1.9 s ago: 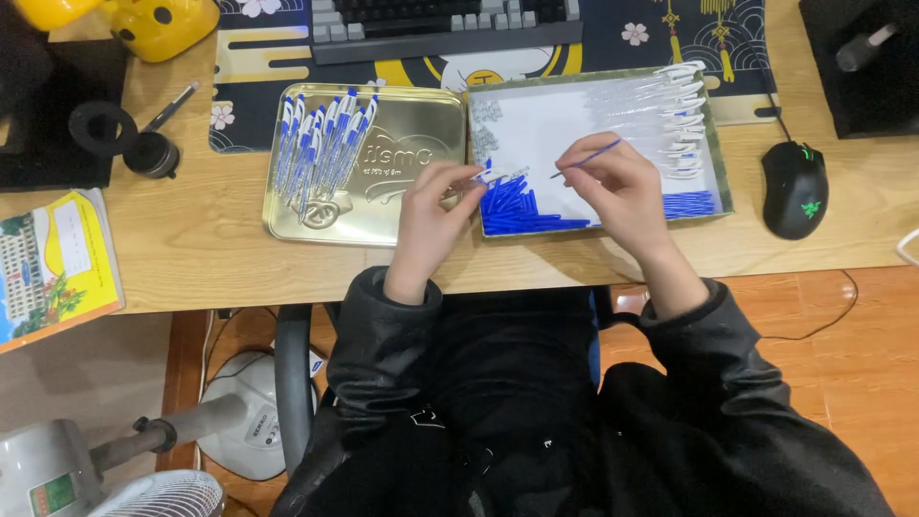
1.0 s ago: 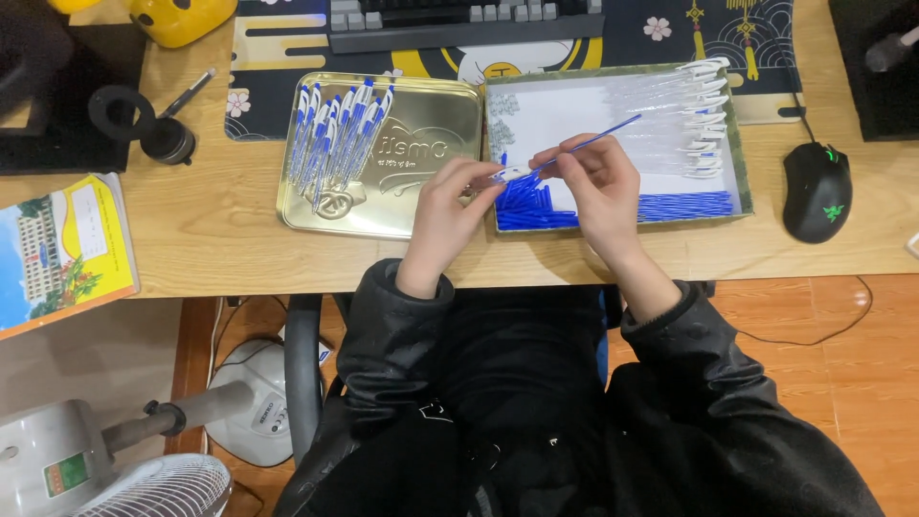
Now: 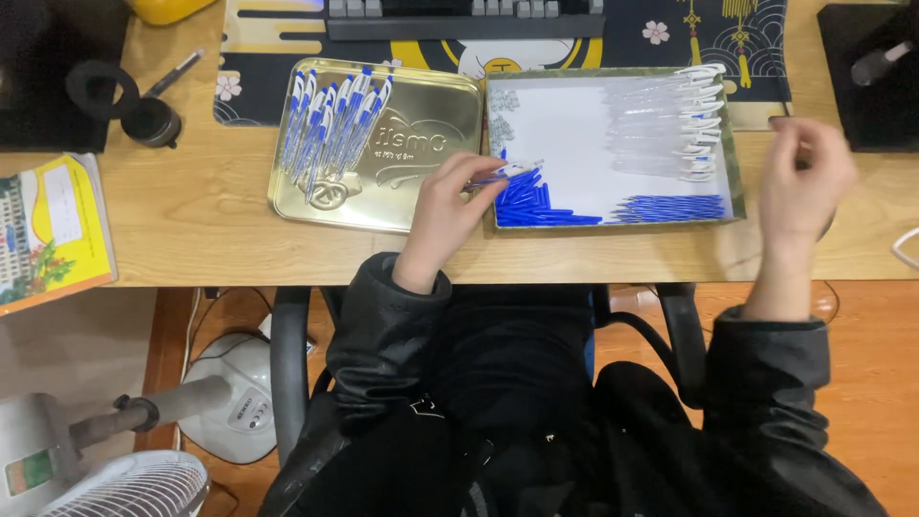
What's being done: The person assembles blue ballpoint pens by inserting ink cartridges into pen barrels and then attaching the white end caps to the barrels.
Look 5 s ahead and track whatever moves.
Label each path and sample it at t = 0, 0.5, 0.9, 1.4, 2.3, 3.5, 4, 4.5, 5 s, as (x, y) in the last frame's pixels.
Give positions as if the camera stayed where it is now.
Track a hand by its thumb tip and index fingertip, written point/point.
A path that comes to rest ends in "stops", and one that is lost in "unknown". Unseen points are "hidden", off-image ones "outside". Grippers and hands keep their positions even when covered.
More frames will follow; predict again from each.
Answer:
clear pen barrel with white clip: (491, 177) (461, 162) (461, 164) (468, 166) (465, 168) (479, 146) (485, 154) (490, 160) (494, 158)
black computer mouse: (821, 201) (787, 193) (786, 199) (782, 194) (786, 195) (781, 218) stops
blue pen plunger: hidden hidden hidden hidden hidden hidden (544, 184) (560, 156) (563, 153)
left hand: (504, 185)/(506, 164) (474, 156)/(446, 105) (473, 158)/(447, 111) (477, 156)/(450, 117) (481, 159)/(450, 119) (491, 150)/(497, 113) (497, 159)/(504, 128) (502, 165)/(510, 145) (502, 164)/(514, 144)
right hand: (792, 131)/(775, 124) (774, 189)/(797, 161) (773, 193)/(794, 172) (772, 193)/(791, 169) (772, 189)/(817, 164) (541, 187)/(530, 172) (550, 189)/(546, 178) (581, 161)/(569, 158) (582, 152)/(572, 150)

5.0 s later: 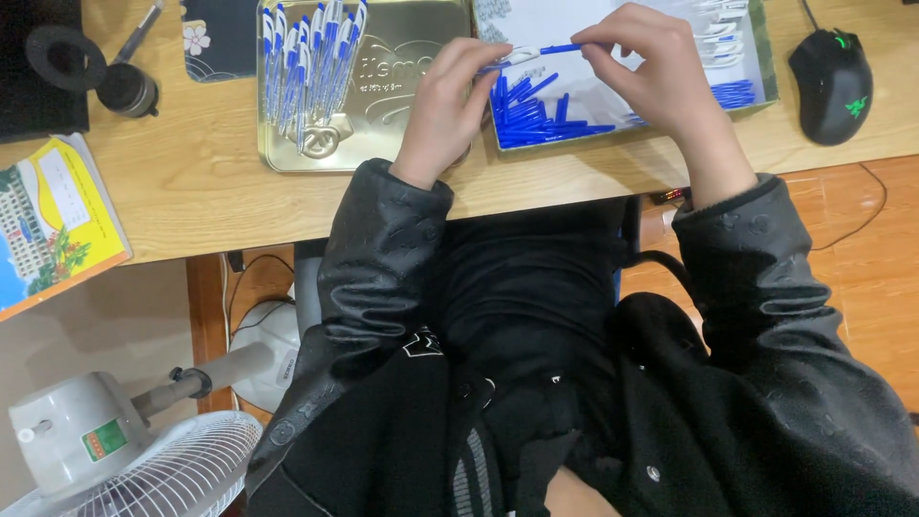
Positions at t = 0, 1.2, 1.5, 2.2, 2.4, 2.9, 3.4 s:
clear pen barrel with white clip: (485, 68) (498, 82) (497, 86) (499, 89) (501, 87) (496, 75) (487, 74)
blue pen plunger: (563, 49) (552, 75) (548, 76) (569, 69) (564, 75) (554, 48) (530, 61)
left hand: (494, 73)/(506, 47) (508, 89)/(520, 65) (508, 90)/(523, 65) (507, 95)/(525, 71) (508, 92)/(527, 71) (502, 82)/(506, 41) (502, 84)/(491, 71)
right hand: (585, 44)/(572, 43) (562, 74)/(551, 65) (555, 78)/(549, 70) (593, 58)/(582, 65) (586, 67)/(579, 72) (581, 76)/(570, 40) (573, 85)/(558, 51)

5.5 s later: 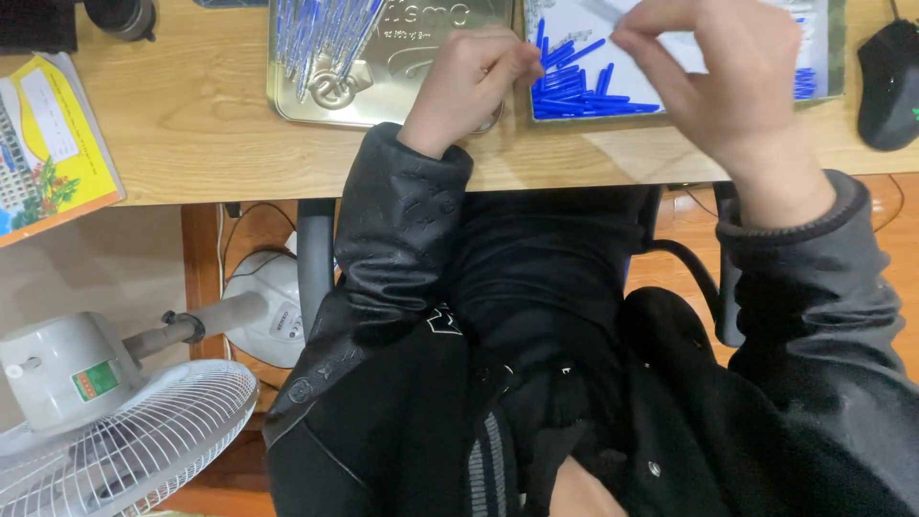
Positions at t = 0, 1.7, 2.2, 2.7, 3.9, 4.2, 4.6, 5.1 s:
clear pen barrel with white clip: (606, 11) (546, 2) (532, 11) (528, 16) (513, 46) stops
thin blue ink cartridge: hidden hidden hidden hidden (608, 10) (596, 24) (517, 43) hidden
blue pen plunger: hidden hidden hidden hidden hidden hidden (589, 64) (590, 35)
left hand: (536, 49)/(538, 79) (534, 29)/outside (541, 19)/outside (543, 26)/outside (544, 54)/(548, 20) stops
right hand: (615, 22)/(637, 26) outside (724, 68)/(722, 58) unknown

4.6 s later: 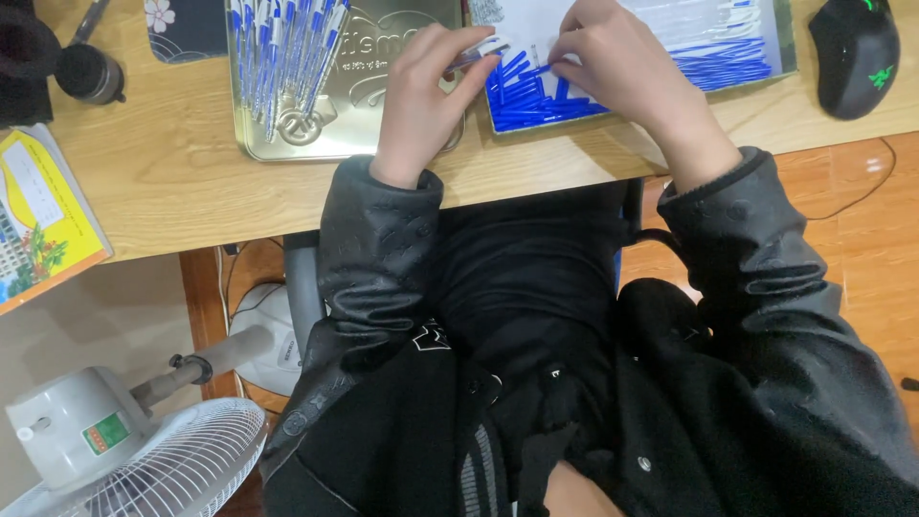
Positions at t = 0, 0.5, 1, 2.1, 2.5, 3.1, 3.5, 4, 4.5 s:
clear pen barrel with white clip: (462, 60) (462, 60) (462, 59) (462, 57) (455, 50) (456, 44) (459, 48) (454, 47) (453, 43)
blue pen plunger: (543, 69) (535, 42) (537, 42) (527, 41) (504, 28) (496, 26) (505, 35) (500, 31) (500, 27)
left hand: (492, 63)/(489, 34) (491, 64)/(488, 35) (490, 63)/(488, 33) (488, 63)/(478, 23) (475, 57)/(450, 19) (475, 53)/(455, 42) (485, 56)/(465, 35) (481, 55)/(459, 44) (457, 31)/(437, 29)
right hand: (551, 66)/(556, 54) (556, 45)/(547, 45) (558, 33)/(551, 33) (542, 48)/(529, 10) (524, 73)/(504, 27) (544, 52)/(525, 13) (535, 61)/(513, 21) (545, 51)/(521, 15) (516, 35)/(490, 3)

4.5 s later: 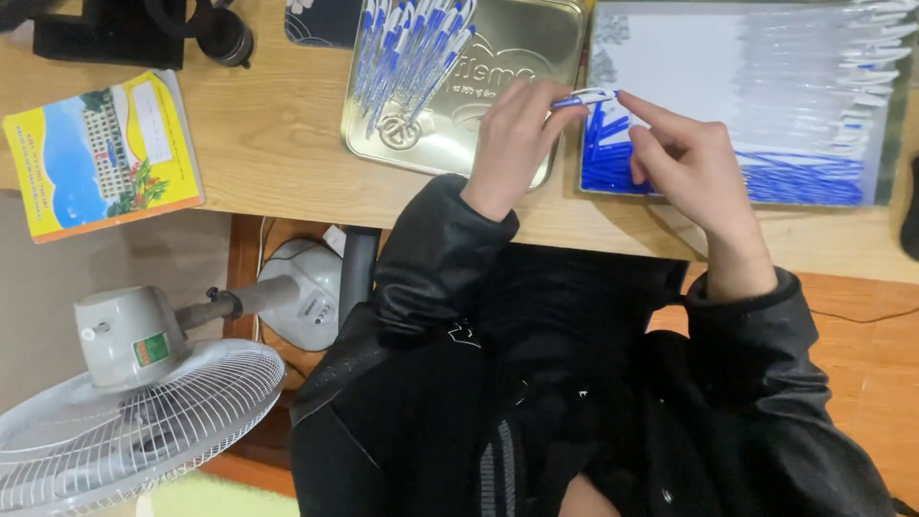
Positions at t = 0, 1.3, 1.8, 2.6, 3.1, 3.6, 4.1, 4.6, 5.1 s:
clear pen barrel with white clip: (563, 102) (487, 101) stops
blue pen plunger: (610, 95) (509, 62) (509, 62) hidden hidden hidden hidden hidden hidden
clear pen barrel with white clip: hidden hidden hidden hidden (623, 46) outside (631, 50) (616, 56) (615, 61)
left hand: (579, 111)/(560, 103) (365, 299)/(362, 285) (424, 270)/(431, 265) (580, 21)/(614, 22) (612, 4)/(630, 17) outside (638, 69)/(634, 51) (640, 64)/(640, 47) (642, 65)/(645, 52)
right hand: (636, 135)/(619, 97) (731, 288)/(747, 278) (726, 257)/(738, 236) unknown

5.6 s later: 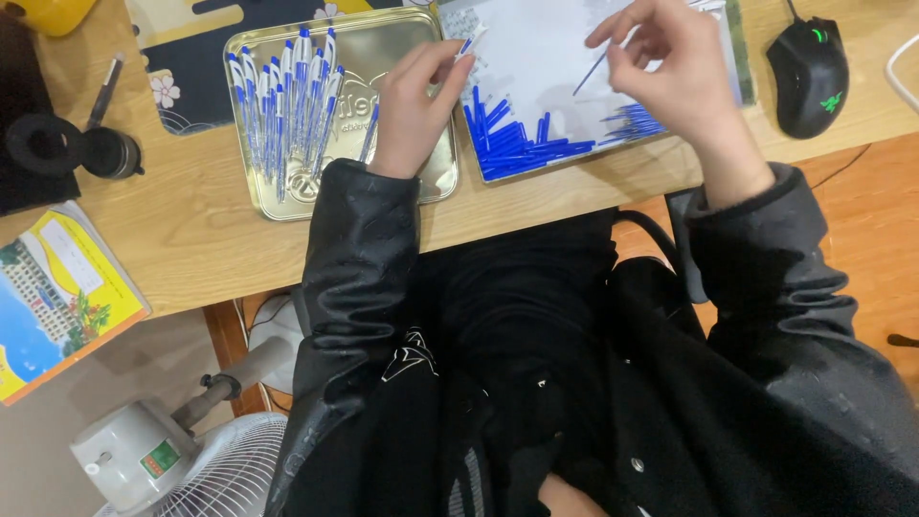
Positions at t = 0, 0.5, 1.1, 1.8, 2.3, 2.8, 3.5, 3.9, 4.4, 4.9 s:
clear pen barrel with white clip: (448, 63) (450, 67) (461, 69) (452, 71) (455, 73) (460, 77) (463, 85) (461, 83) (454, 63) (450, 58)
thin blue ink cartridge: (597, 63) (625, 42) outside (455, 68) hidden hidden hidden hidden hidden hidden
blue pen plunger: hidden hidden hidden (542, 127) (554, 129) (547, 91) (533, 48) (518, 60) (510, 35) (494, 41)
left hand: (468, 66)/(468, 53) (466, 69)/(465, 54) (474, 76)/(476, 54) (469, 71)/(472, 50) (473, 72)/(473, 55) (478, 79)/(479, 61) (482, 88)/(483, 67) (479, 83)/(481, 59) (465, 72)/(463, 43) (463, 65)/(463, 47)
right hand: (611, 52)/(615, 51) (598, 25)/(592, 11) (537, 13)/(529, 12) (536, 82)/(539, 91) (563, 125)/(556, 123) (572, 86)/(568, 76) (559, 36)/(554, 34) (530, 56)/(526, 51) (537, 71)/(520, 30) (547, 68)/(529, 31)

